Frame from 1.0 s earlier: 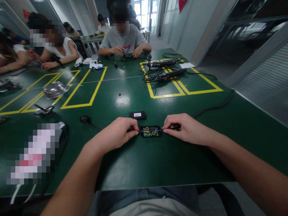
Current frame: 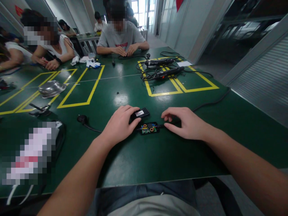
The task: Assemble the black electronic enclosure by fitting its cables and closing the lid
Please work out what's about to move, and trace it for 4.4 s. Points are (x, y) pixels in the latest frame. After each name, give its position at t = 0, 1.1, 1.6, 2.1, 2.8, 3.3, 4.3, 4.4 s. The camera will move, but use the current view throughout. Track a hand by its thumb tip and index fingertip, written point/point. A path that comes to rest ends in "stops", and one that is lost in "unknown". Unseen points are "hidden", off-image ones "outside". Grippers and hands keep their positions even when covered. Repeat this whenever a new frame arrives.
black enclosure lid with white label: (140, 113) (149, 123) (139, 116) (139, 116) (139, 116) (139, 116) (149, 127) (150, 128)
left hand: (139, 119)/(140, 111) (147, 131)/(150, 123) (137, 119)/(139, 112) (141, 132)/(139, 133) (136, 129)/(134, 133) (134, 129)/(134, 134) (148, 131)/(151, 123) (147, 134)/(151, 126)
right hand: (164, 124)/(162, 121) (155, 133)/(153, 122) (160, 129)/(160, 125) (159, 132)/(161, 131) (162, 128)/(164, 129) (162, 127)/(165, 129) (169, 129)/(159, 119) (164, 132)/(155, 120)

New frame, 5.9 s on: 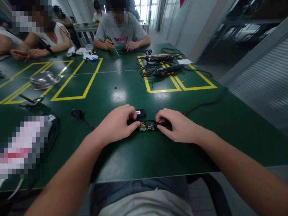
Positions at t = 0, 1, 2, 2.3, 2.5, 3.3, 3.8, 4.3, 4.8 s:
black enclosure lid with white label: (138, 113) (138, 113) (137, 113) (141, 114) (147, 126) (147, 125) (138, 111) stops
left hand: (138, 123)/(134, 122) (133, 129)/(131, 132) (134, 116)/(135, 109) (141, 120)/(141, 111) (145, 132)/(149, 124) (144, 132)/(147, 124) (135, 117)/(137, 109) (136, 122)/(134, 120) (139, 134)/(136, 130)
right hand: (158, 127)/(158, 125) (160, 125)/(161, 127) (160, 126)/(159, 123) (161, 126)/(155, 113) (158, 130)/(152, 116) (153, 131)/(151, 124) (154, 124)/(155, 107) (157, 128)/(158, 125) (157, 130)/(160, 128)

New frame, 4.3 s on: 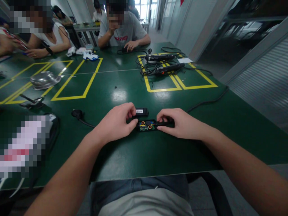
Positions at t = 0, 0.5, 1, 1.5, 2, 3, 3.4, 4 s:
black enclosure lid with white label: (140, 112) (140, 112) (140, 112) (140, 112) (147, 120) (141, 111) (138, 114) (138, 113)
left hand: (136, 121)/(134, 119) (139, 133)/(136, 129) (135, 128)/(134, 130) (139, 121)/(137, 123) (146, 125)/(149, 116) (140, 117)/(142, 107) (138, 117)/(139, 110) (139, 135)/(137, 131)
right hand: (157, 127)/(158, 124) (157, 129)/(160, 127) (162, 126)/(163, 128) (158, 126)/(161, 126) (162, 120)/(158, 111) (160, 126)/(160, 122) (159, 128)/(159, 125) (158, 131)/(160, 129)

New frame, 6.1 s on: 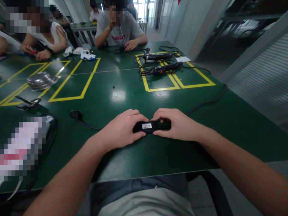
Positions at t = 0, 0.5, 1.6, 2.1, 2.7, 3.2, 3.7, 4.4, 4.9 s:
black enclosure lid with white label: (147, 127) (147, 125) (136, 112) (137, 111) (137, 111) (137, 111) (146, 118) (147, 125) (136, 112)
left hand: (143, 133)/(147, 125) (142, 131)/(146, 124) (132, 116)/(137, 110) (139, 131)/(135, 128) (132, 127)/(132, 129) (134, 123)/(133, 125) (143, 125)/(147, 115) (144, 131)/(148, 124) (134, 117)/(135, 112)
right hand: (154, 132)/(152, 125) (153, 131)/(152, 125) (155, 125)/(161, 125) (156, 129)/(158, 126) (160, 123)/(164, 125) (160, 124)/(163, 124) (162, 127)/(156, 115) (154, 131)/(153, 124) (158, 127)/(157, 123)

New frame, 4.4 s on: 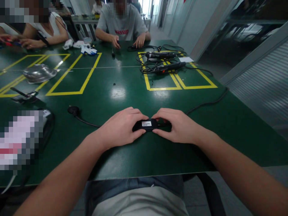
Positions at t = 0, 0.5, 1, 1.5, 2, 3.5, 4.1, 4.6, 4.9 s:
black enclosure lid with white label: (147, 124) (136, 110) (137, 110) (137, 110) (137, 110) (146, 123) stops
left hand: (144, 130)/(147, 123) (133, 115)/(134, 110) (138, 130)/(134, 128) (132, 126)/(130, 128) (134, 120)/(135, 119) (142, 130)/(147, 122) (143, 130)/(146, 121) (140, 132)/(141, 122) (139, 131)/(140, 123)
right hand: (154, 130)/(152, 123) (157, 126)/(157, 122) (155, 126)/(156, 126) (158, 124)/(160, 126) (158, 124)/(160, 126) (155, 129)/(153, 123) (153, 131)/(151, 123) stops

